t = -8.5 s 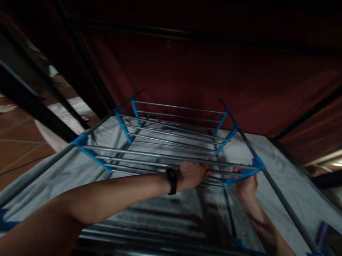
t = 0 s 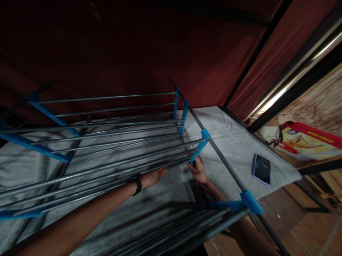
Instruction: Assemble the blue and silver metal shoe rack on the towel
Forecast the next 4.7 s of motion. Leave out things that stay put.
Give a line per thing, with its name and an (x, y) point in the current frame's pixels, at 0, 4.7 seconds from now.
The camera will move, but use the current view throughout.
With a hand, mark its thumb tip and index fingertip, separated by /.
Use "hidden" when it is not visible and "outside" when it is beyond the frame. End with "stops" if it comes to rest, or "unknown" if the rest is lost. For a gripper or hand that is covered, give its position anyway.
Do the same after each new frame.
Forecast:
blue and silver metal shoe rack: (126, 162) (126, 169)
left hand: (166, 171)/(172, 167) (53, 219)/(53, 218)
right hand: (188, 163)/(189, 156) (129, 189)/(128, 186)

